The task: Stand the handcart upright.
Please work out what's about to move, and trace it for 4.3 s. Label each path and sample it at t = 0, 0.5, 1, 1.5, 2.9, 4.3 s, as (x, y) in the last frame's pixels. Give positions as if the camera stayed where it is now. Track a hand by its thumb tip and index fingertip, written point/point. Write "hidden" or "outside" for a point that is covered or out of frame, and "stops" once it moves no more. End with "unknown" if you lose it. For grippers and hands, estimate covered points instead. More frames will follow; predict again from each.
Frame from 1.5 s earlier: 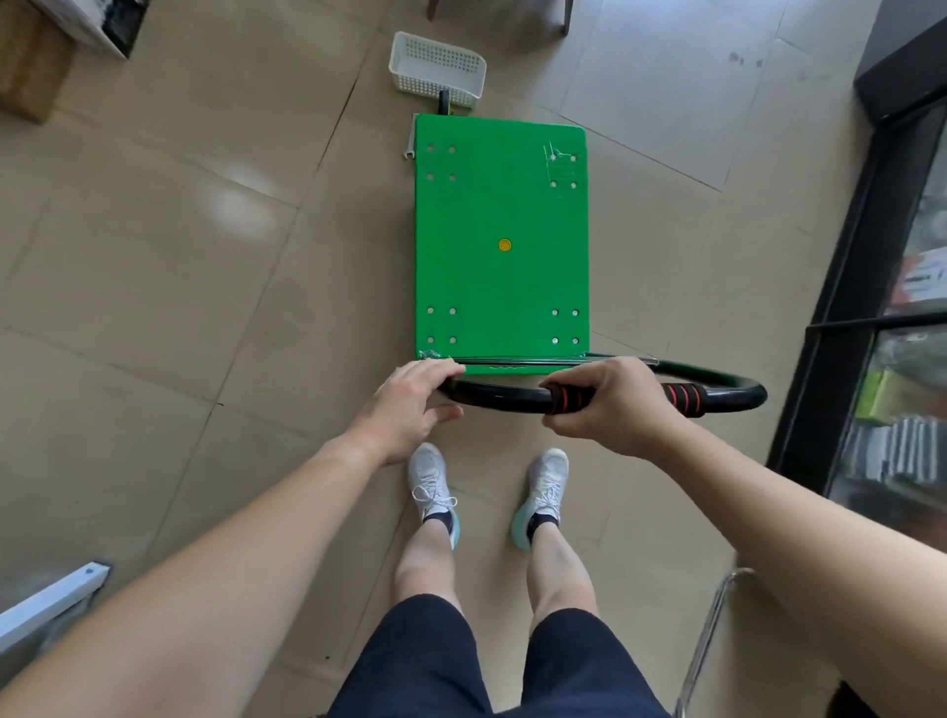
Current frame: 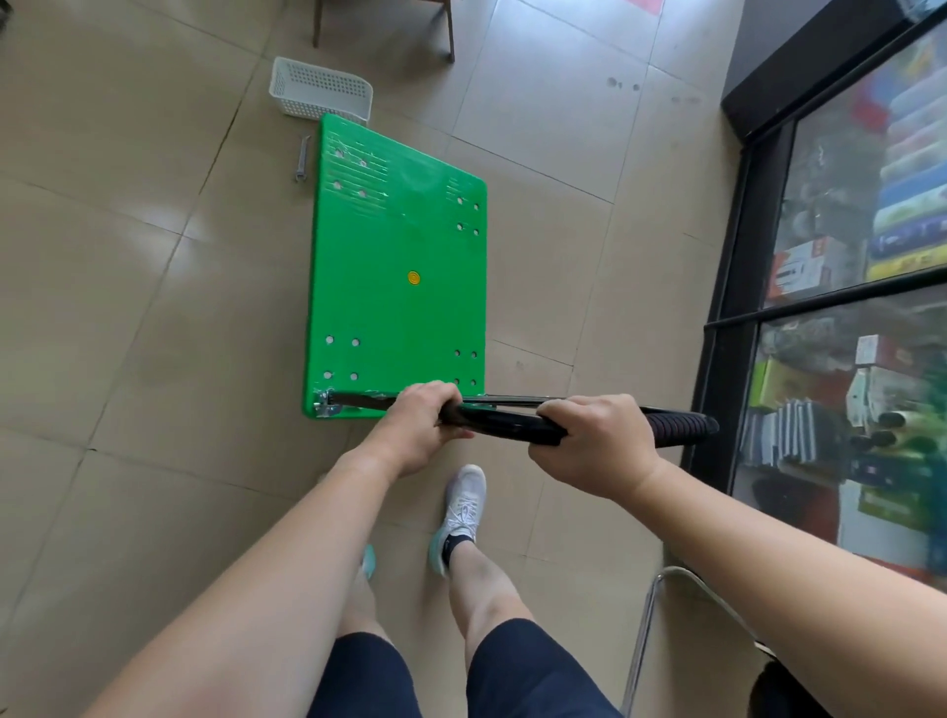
green platform handcart: (407, 278) (419, 282) (427, 280) (421, 286) (327, 275) (315, 265)
left hand: (474, 432)/(454, 417) (492, 445)/(490, 432) (468, 434)/(476, 395) (459, 446)/(461, 403) (393, 419)/(389, 406) (412, 397)/(408, 385)
right hand: (545, 435)/(553, 439) (513, 456)/(524, 445) (573, 456)/(581, 457) (511, 438)/(511, 433) (503, 418)/(504, 408) (501, 410)/(499, 393)

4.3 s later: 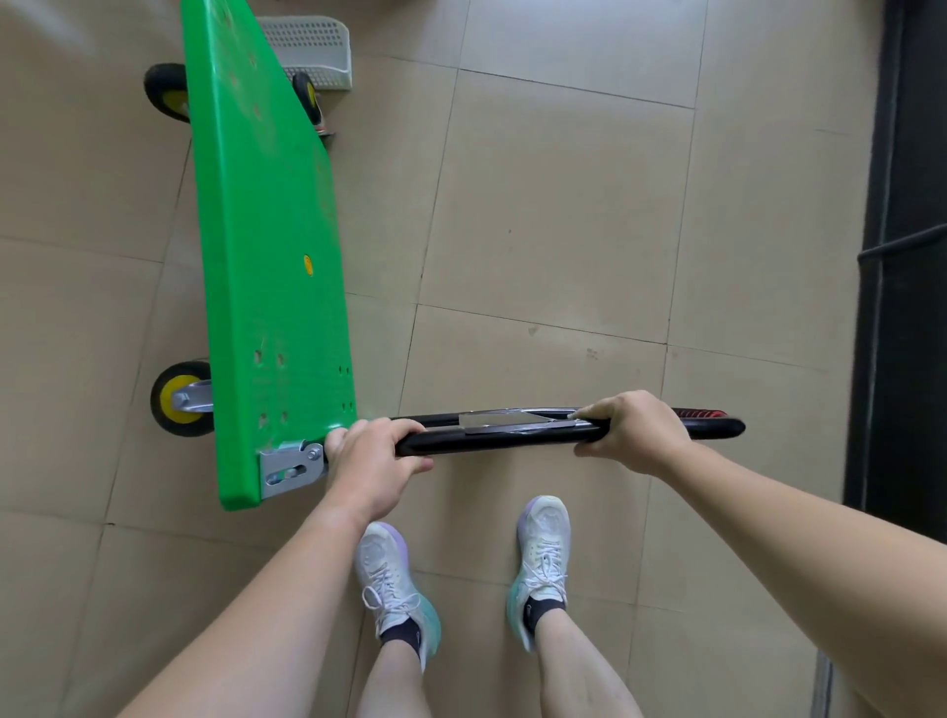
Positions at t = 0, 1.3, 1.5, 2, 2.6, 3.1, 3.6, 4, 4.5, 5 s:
green platform handcart: (281, 269) (289, 267) (302, 277) outside stops
left hand: (434, 447)/(426, 427) (386, 461)/(398, 434) (413, 469)/(424, 441) (395, 372)/(394, 331) unknown
right hand: (578, 447)/(571, 419) (529, 452)/(499, 426) (557, 469)/(525, 446) (500, 365)/(495, 304) unknown

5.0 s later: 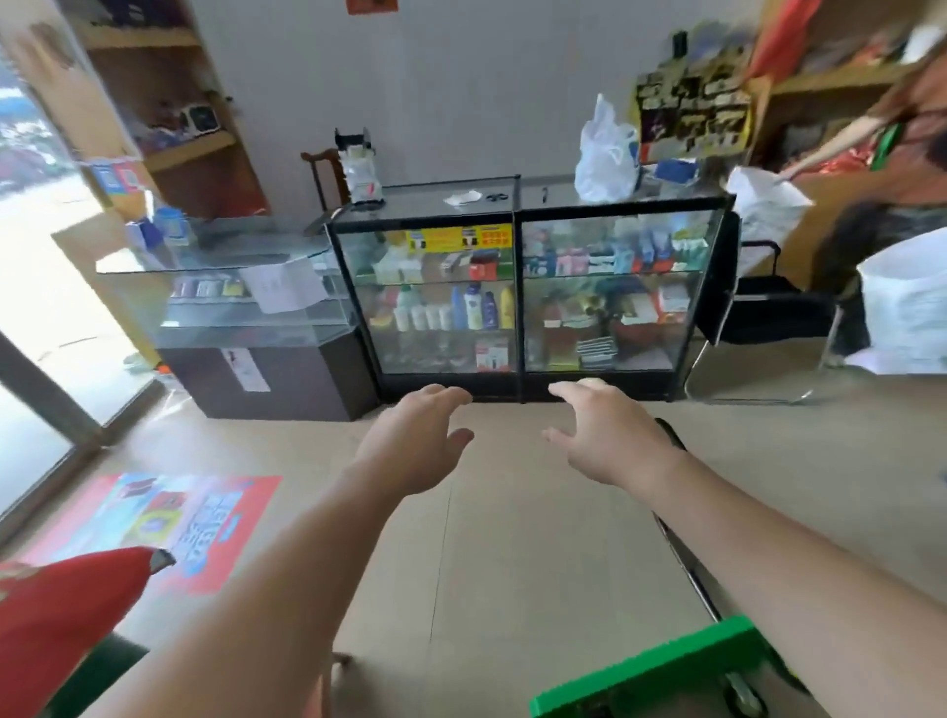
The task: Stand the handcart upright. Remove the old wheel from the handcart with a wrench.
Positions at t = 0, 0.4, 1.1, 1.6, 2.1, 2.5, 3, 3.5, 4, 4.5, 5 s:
green platform handcart: (658, 675) (658, 675) (658, 675) (658, 675) (604, 661) (593, 650) (543, 604) (485, 591) (471, 595) (465, 596) (461, 602)
left hand: (472, 428)/(469, 392) (549, 394)/(558, 368) (553, 501)/(578, 499) (581, 631)/(604, 633) (599, 671)/(631, 688) (590, 660)/(619, 674) (542, 607)/(565, 616) (489, 592)/(510, 604) (466, 609)/(492, 588) (457, 608)/(477, 597) (453, 618)/(474, 606)
right hand: (546, 426)/(551, 382) (597, 418)/(615, 397) (572, 538)/(612, 540) (562, 683)/(602, 693) (532, 681)/(586, 687) (529, 680)/(571, 669) (482, 622)/(526, 618) (430, 613)/(467, 602) (422, 610)/(467, 604) (415, 609)/(458, 606) (408, 614)/(452, 612)

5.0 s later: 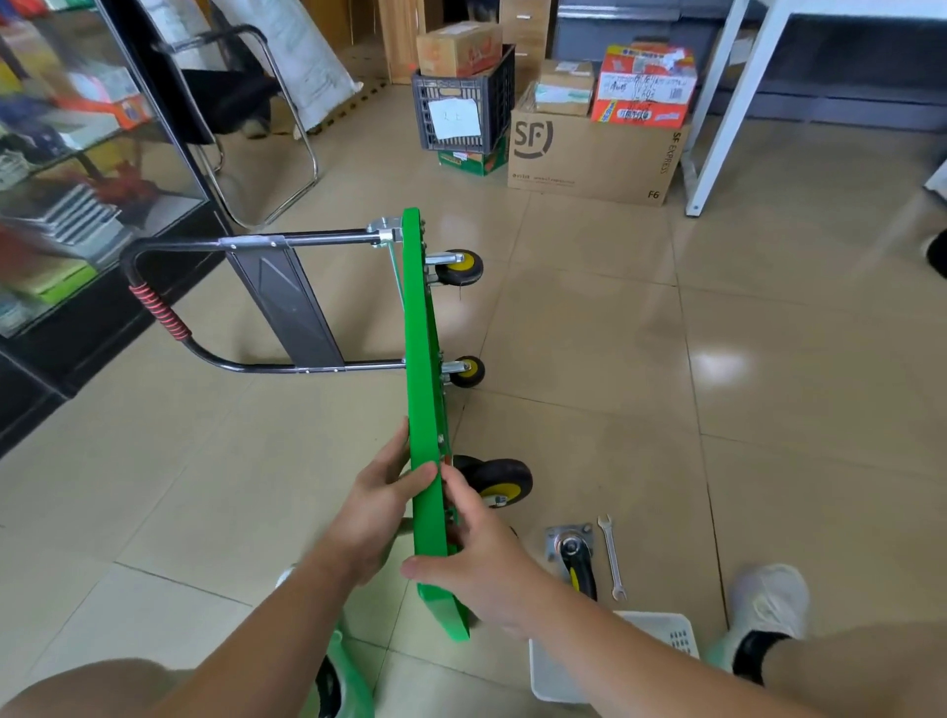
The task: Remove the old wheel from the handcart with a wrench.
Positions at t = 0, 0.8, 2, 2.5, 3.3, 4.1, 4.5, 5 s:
silver open-end wrench: (611, 557) (611, 557) hidden (612, 545) (606, 553) (579, 470) (523, 473) (498, 464)
left hand: (434, 468)/(430, 414) (435, 470)/(422, 415) (513, 484)/(510, 431) (490, 494)/(489, 471) (500, 491)/(488, 471) (465, 458)/(468, 411) (439, 439)/(416, 385) (439, 436)/(408, 380)
right hand: (398, 568)/(427, 458) (411, 583)/(431, 483) (581, 526)/(586, 507) (609, 543)/(606, 544) (614, 567)/(614, 571) (581, 484)/(590, 486) (524, 492)/(534, 491) (503, 476)/(498, 474)

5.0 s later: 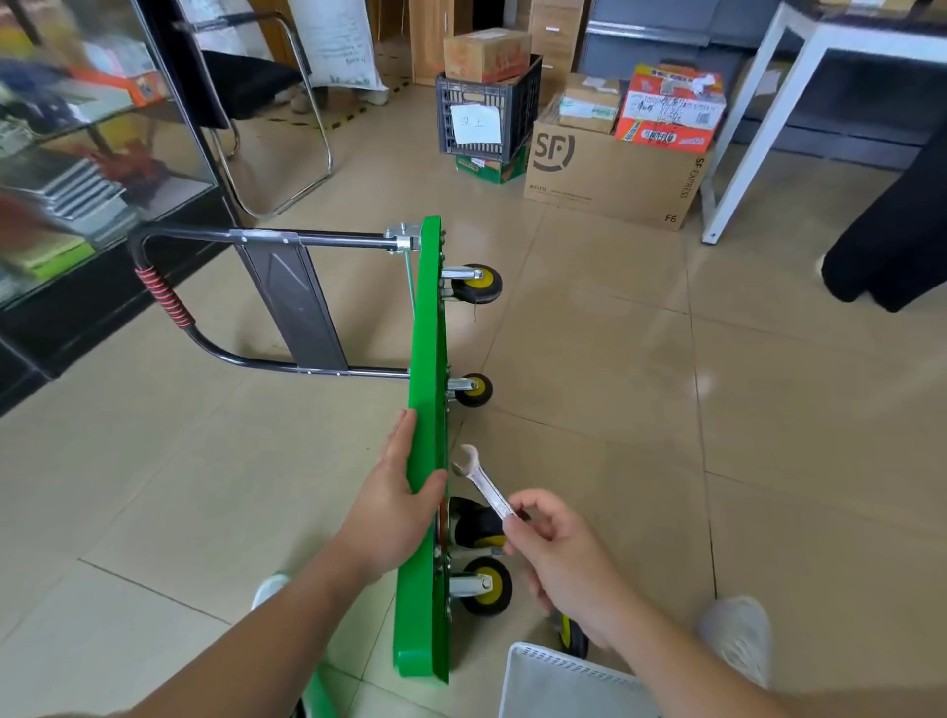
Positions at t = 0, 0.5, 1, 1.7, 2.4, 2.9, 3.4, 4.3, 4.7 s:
green platform handcart: (428, 437) (425, 434) (427, 432) (429, 429) (424, 420) (420, 416) (419, 419) (422, 415) (421, 408)
silver open-end wrench: (500, 503) (511, 471) (497, 448) (480, 443) (455, 420) (447, 413) (444, 410) (450, 417) (443, 412)
left hand: (439, 469)/(409, 404) (445, 465)/(430, 406) (447, 468)/(447, 417) (449, 497)/(450, 424) (449, 490)/(423, 403) (445, 483)/(427, 409) (439, 482)/(424, 405) stops
right hand: (506, 521)/(501, 520) (530, 473)/(532, 459) (504, 412)/(502, 419) (478, 420)/(475, 415) (449, 383)/(447, 381) (443, 378)/(440, 378) (435, 371)/(432, 372) (442, 387)/(437, 386) (430, 384)/(428, 384)

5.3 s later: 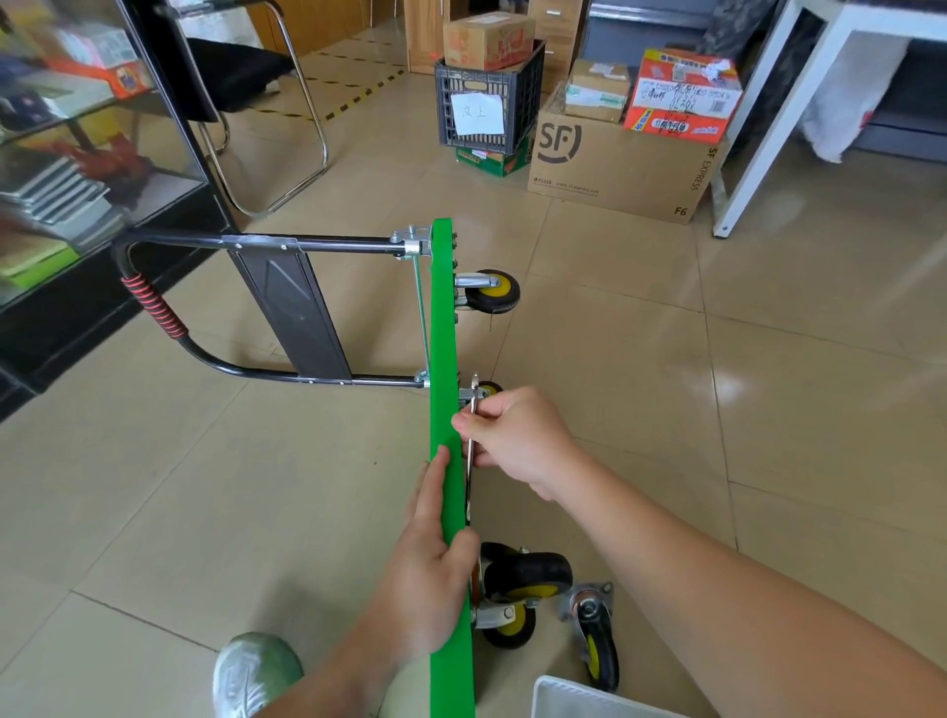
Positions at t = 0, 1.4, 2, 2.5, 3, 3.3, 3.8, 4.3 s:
silver open-end wrench: (471, 449) (477, 439) (477, 439) (477, 454) (468, 458) (466, 453) (473, 463) (479, 480)
right hand: (457, 415)/(457, 431) (465, 408)/(463, 412) (463, 417)/(460, 410) (460, 444)/(457, 438) (452, 444)/(448, 437) (449, 447)/(449, 427) (456, 450)/(454, 446) (459, 502)/(456, 493)

